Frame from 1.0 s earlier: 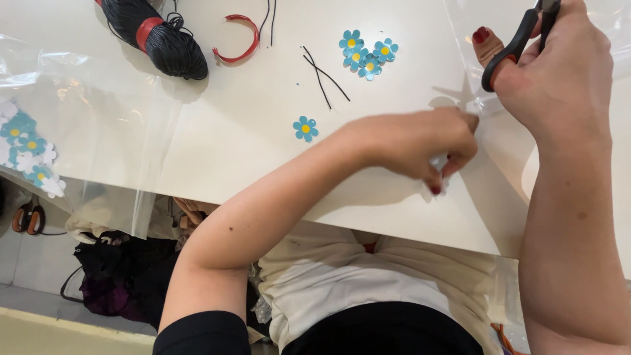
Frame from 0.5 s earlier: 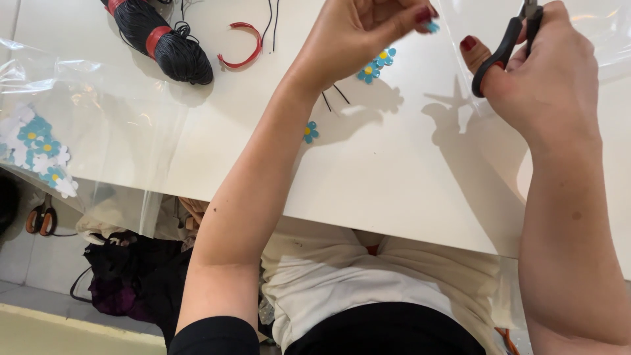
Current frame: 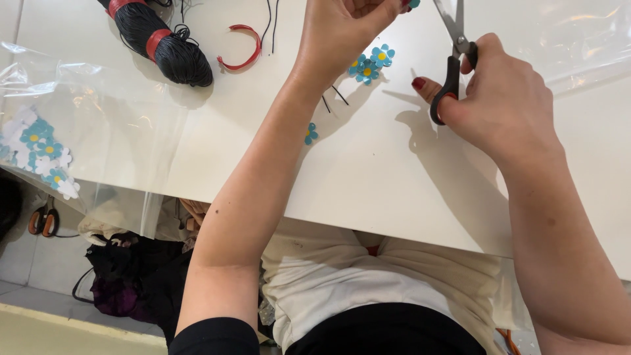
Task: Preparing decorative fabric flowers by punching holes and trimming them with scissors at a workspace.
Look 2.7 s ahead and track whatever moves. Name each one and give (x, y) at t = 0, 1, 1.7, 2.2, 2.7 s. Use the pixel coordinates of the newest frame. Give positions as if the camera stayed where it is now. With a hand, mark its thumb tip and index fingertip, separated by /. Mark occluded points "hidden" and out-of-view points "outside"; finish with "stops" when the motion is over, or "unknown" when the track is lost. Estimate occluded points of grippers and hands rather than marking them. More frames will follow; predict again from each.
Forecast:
left hand: outside (408, 4)/(404, 4) (409, 2)/outside (400, 6)/(398, 19) unknown

